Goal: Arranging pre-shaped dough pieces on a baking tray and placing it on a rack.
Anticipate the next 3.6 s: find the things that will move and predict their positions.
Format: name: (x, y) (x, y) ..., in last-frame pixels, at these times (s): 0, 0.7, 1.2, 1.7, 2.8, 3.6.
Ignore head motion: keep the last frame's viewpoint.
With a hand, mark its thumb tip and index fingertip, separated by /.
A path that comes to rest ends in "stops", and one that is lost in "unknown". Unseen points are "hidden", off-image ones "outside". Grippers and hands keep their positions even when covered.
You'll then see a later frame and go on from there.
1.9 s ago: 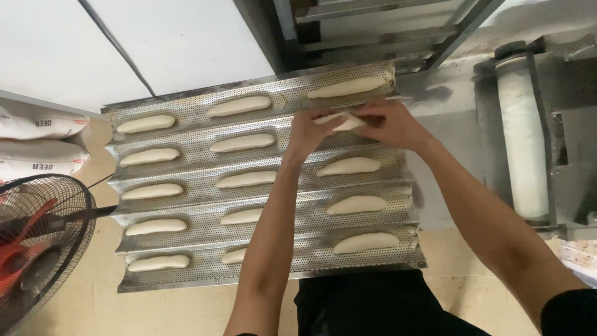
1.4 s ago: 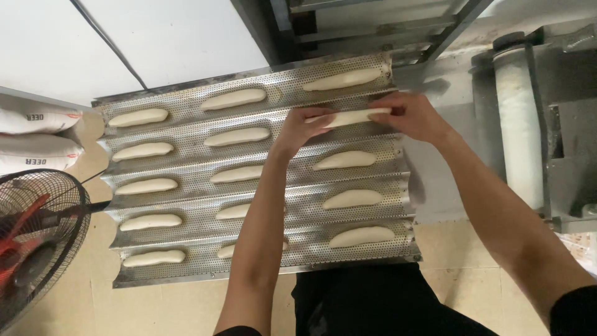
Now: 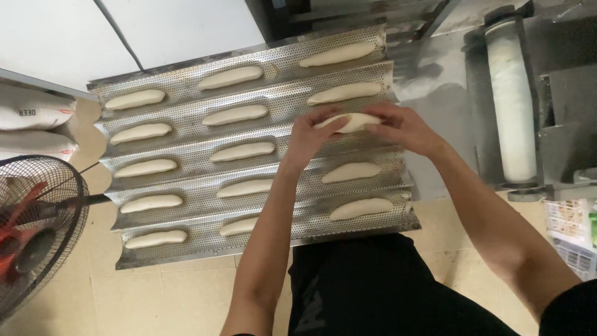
dough piece: (349, 121) (350, 140) (352, 145) stops
dough piece: (352, 172) (352, 172) (341, 181) (353, 173) (360, 171) (354, 164)
left hand: (345, 120)/(344, 115) (320, 145)/(309, 138) (326, 167)/(322, 161) (356, 172)/(350, 163) (330, 179)/(327, 173) (354, 197)/(352, 190)
right hand: (367, 130)/(361, 113) (384, 136)/(384, 124) (341, 189)/(332, 179) (372, 183)/(365, 164) (394, 167)/(396, 158) (368, 213)/(359, 196)

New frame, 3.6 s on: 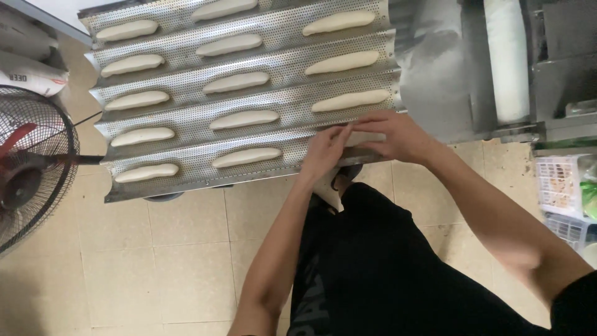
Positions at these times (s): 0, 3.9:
perforated metal baguette tray: (244, 82) (241, 258)
dough piece: (340, 21) (216, 155)
dough piece: (342, 62) (250, 157)
dough piece: (351, 100) (285, 159)
dough piece: (360, 137) (321, 179)
left hand: (349, 132)/(348, 129) outside
right hand: (363, 149)/(354, 131) (232, 89)/(229, 99)

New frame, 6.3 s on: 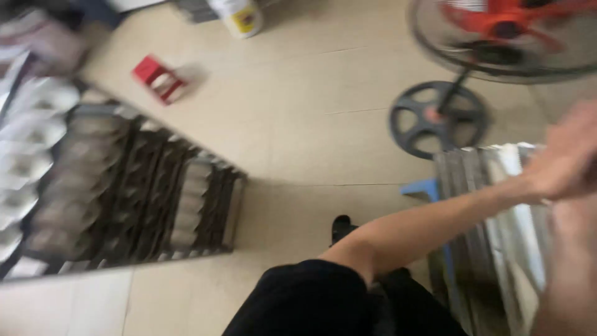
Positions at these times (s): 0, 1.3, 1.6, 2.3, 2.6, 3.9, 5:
dough piece: hidden (513, 43) (520, 27) (511, 40) (524, 37) stops
dough piece: hidden (479, 75) (479, 75) (479, 75) (475, 64) (490, 54) (507, 22)
dough piece: hidden (454, 74) (454, 74) (454, 74) (454, 74) (454, 74) (474, 54)
left hand: (583, 114)/(576, 85) (517, 40)/(507, 53) (522, 35)/(520, 38) (492, 43)/(484, 34) (481, 36)/(477, 40) (467, 65)/(466, 57) (460, 84)/(465, 86)
right hand: (562, 136)/(559, 131) (499, 58)/(514, 43) (514, 59)/(530, 51) (523, 80)/(536, 69) (468, 69)/(476, 61) (492, 103)/(503, 95) (461, 103)/(471, 94)

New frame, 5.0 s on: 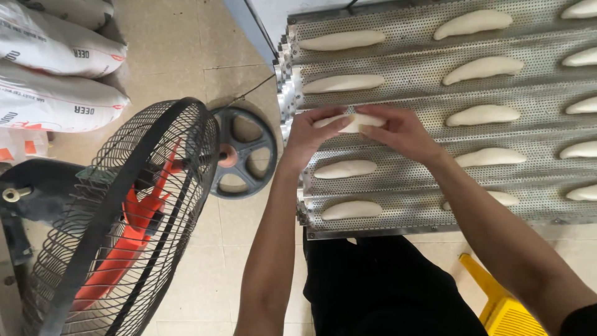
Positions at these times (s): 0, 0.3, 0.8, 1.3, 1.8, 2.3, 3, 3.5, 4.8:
dough piece: (345, 169) (345, 169) (345, 169) (352, 164) (363, 163) (357, 164) (384, 75) stops
dough piece: (352, 210) (352, 210) (352, 210) (352, 210) (352, 210) (352, 210) (346, 198) (366, 197) (387, 115)
left hand: (346, 120)/(344, 110) (330, 122)/(328, 117) (323, 124)/(316, 116) (340, 143)/(340, 144) (342, 150)/(340, 139) (323, 150)/(316, 143) (335, 165)/(334, 163) (352, 170)/(350, 157) (329, 135)/(324, 129)
right hand: (365, 131)/(358, 111) (371, 125)/(371, 113) (369, 134)/(372, 123) (349, 168)/(342, 147) (373, 150)/(370, 136) (388, 148)/(393, 137) (344, 190)/(333, 177) (374, 181)/(366, 160) (408, 115)/(404, 107)

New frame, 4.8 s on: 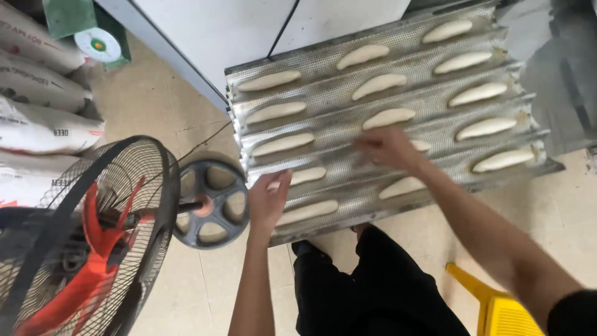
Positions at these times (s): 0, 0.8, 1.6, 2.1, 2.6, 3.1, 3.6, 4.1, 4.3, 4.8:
dough piece: (363, 56) (346, 45) (357, 39) (363, 27) stops
dough piece: (379, 85) (379, 85) (379, 85) (358, 69) (370, 47) (373, 58) (384, 51) stops
dough piece: (389, 118) (389, 118) (389, 118) (389, 118) (389, 118) (389, 118) (378, 91) (388, 92) (396, 74) (382, 94)
left hand: (290, 176)/(287, 170) (341, 50)/(336, 52) (328, 59)/(322, 55) (338, 75)/(338, 77) (357, 71)/(352, 68) (341, 88)/(326, 84) (343, 94)/(334, 94) (371, 112)/(363, 110) (370, 105)/(364, 100) (344, 118)/(339, 117)
right hand: (358, 148)/(354, 141) (355, 61)/(347, 43) (380, 54)/(377, 42) (352, 98)/(342, 94) (377, 83)/(369, 69) (389, 78)/(388, 68) (362, 125)/(354, 115) (382, 127)/(374, 110) (387, 113)/(378, 100) (390, 113)/(391, 105)

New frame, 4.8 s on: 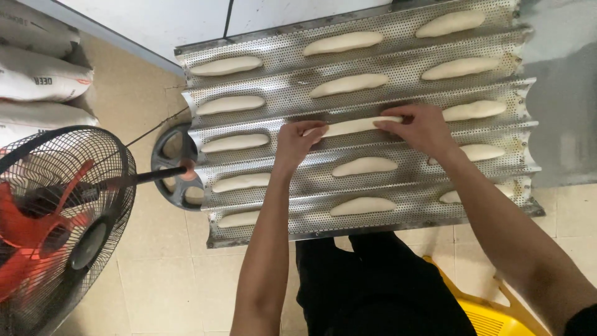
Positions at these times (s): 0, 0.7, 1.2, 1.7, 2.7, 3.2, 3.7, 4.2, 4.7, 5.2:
dough piece: (353, 126) (357, 100) stops
dough piece: (365, 166) (347, 158) (358, 150) (364, 155) (360, 133) stops
dough piece: (363, 205) (363, 205) (363, 205) (363, 205) (363, 195) (378, 185) (370, 183) (369, 161) stops
dough piece: (451, 23) (451, 23) (451, 23) (451, 23) (451, 23) (451, 23) (451, 23) (451, 23) outside outside
left hand: (328, 127)/(325, 123) (342, 144)/(341, 138) (359, 148)/(355, 140) (341, 149)/(340, 145) (352, 162)/(354, 163) (368, 164)/(366, 151) (344, 170)/(335, 164) (328, 157)/(317, 153) (403, 11)/(395, 13) outside
right hand: (379, 127)/(383, 116) (353, 165)/(344, 152) (374, 160)/(368, 140) (380, 153)/(380, 140) (361, 187)/(351, 176) (390, 172)/(381, 154) (385, 170)/(389, 156) (400, 155)/(397, 141) (419, 9)/outside outside

